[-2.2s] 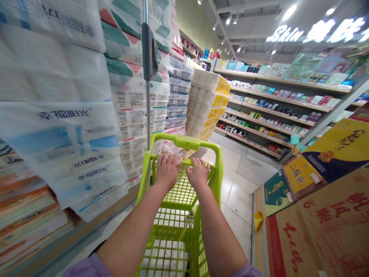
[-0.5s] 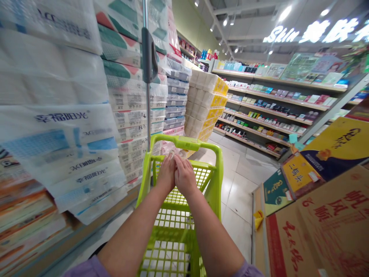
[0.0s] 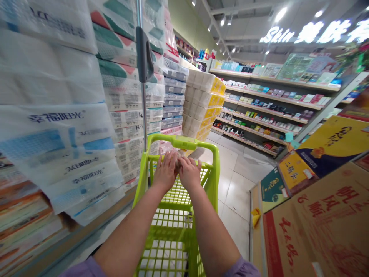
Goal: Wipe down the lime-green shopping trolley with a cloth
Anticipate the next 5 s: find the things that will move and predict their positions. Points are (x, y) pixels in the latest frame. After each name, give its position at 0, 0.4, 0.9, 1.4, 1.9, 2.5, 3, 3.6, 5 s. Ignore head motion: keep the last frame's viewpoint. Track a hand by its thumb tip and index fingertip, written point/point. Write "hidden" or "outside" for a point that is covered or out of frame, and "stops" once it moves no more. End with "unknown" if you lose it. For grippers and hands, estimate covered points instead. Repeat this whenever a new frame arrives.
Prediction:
whitish patterned cloth: (178, 158) (183, 163) (193, 162) (214, 161) (204, 162) (184, 157) (175, 156) (174, 157) (176, 161)
right hand: (182, 167)/(178, 159) (183, 169)/(182, 159) (190, 168)/(185, 160) (209, 166)/(204, 160) (199, 164)/(195, 160) (187, 165)/(183, 156) (177, 165)/(175, 158) (181, 164)/(178, 155) (184, 168)/(181, 160)

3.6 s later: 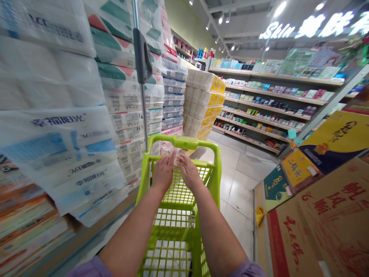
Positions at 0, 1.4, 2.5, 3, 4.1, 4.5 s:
whitish patterned cloth: (175, 157) (177, 161) (179, 160) (188, 159) (216, 158) (201, 160)
right hand: (182, 163)/(179, 155) (185, 167)/(182, 160) (183, 169)/(182, 153) (188, 167)/(184, 160) (210, 163)/(210, 155) (200, 163)/(200, 157)

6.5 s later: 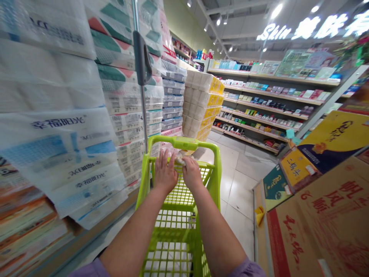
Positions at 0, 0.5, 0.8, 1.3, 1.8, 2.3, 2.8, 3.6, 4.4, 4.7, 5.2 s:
whitish patterned cloth: (180, 158) (177, 165) (175, 160) (148, 154) (155, 155) (159, 156) (165, 157) (179, 160) (191, 159) (215, 158) (204, 160)
left hand: (173, 170)/(174, 154) (175, 171)/(177, 155) (168, 167)/(172, 153) (157, 163)/(152, 152) (162, 164)/(164, 153) (169, 167)/(171, 156) (171, 167)/(174, 157) (172, 168)/(177, 158) (175, 169)/(174, 160) stops
right hand: (185, 166)/(180, 159) (180, 171)/(170, 165) (179, 167)/(176, 158) (186, 163)/(187, 160) (186, 163)/(186, 160) (185, 163)/(187, 160) (184, 165)/(186, 160) (183, 168)/(188, 155) (197, 165)/(194, 159) (207, 161)/(210, 155) (197, 160)/(199, 161)

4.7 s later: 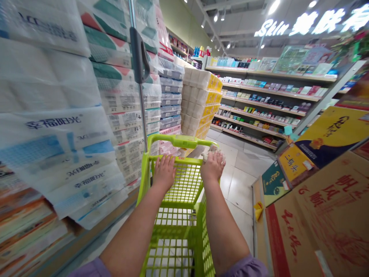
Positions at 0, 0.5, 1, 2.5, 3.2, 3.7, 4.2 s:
whitish patterned cloth: (214, 156) (204, 158) (192, 160) (182, 160) (194, 159) (180, 164) (181, 165)
left hand: (174, 168)/(174, 158) (176, 169)/(175, 158) (175, 169)/(175, 159) (175, 169)/(175, 159) (175, 169)/(175, 158) (177, 170)/(180, 154) (179, 172)/(181, 153)
right hand: (207, 159)/(209, 153) (196, 158)/(198, 159) (185, 161)/(188, 157) (183, 164)/(182, 158) (190, 162)/(190, 157) (181, 169)/(173, 161) (180, 170)/(175, 160)

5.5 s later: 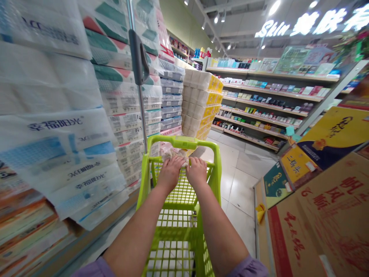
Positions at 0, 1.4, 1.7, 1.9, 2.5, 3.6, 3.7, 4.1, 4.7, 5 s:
lime-green shopping trolley: (178, 206) (178, 205) (179, 206) (181, 206) (185, 219) outside (191, 275) outside (188, 269) (190, 267)
whitish patterned cloth: (175, 158) (164, 156) (166, 158) (169, 159) (170, 159) (174, 184) (174, 189) (175, 255) (173, 245) (176, 242)
left hand: (176, 167)/(183, 160) (171, 165)/(175, 156) (170, 167)/(177, 157) stops
right hand: (188, 163)/(188, 161) (188, 162)/(186, 159) (175, 192)/(173, 190) (175, 205)/(171, 190) (167, 219)/(170, 203) (194, 236)/(192, 227) (196, 241)/(192, 230) (190, 264)/(187, 233) outside/(197, 253) outside/(205, 247)

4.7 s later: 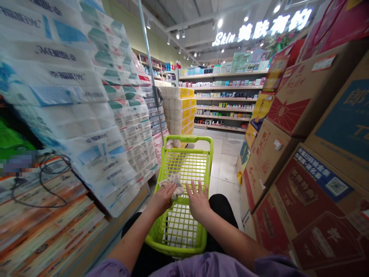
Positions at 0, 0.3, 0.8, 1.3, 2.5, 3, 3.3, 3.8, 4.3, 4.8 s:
whitish patterned cloth: (172, 185) (173, 183) (175, 182) (176, 185) (175, 181) (179, 180) (178, 180) (183, 183) (178, 180) (171, 167)
left hand: (168, 202)/(177, 186) (172, 197)/(179, 182) (177, 194)/(180, 183) (177, 196)/(180, 185) (180, 193)/(185, 181) (185, 191)/(186, 179) (180, 192)/(182, 179) (180, 195)/(186, 180) (185, 190)/(183, 179) (172, 177)/(174, 165)
right hand: (191, 206)/(185, 186) (196, 196)/(189, 182) (200, 193)/(189, 182) (201, 192)/(191, 184) (203, 192)/(196, 180) stops

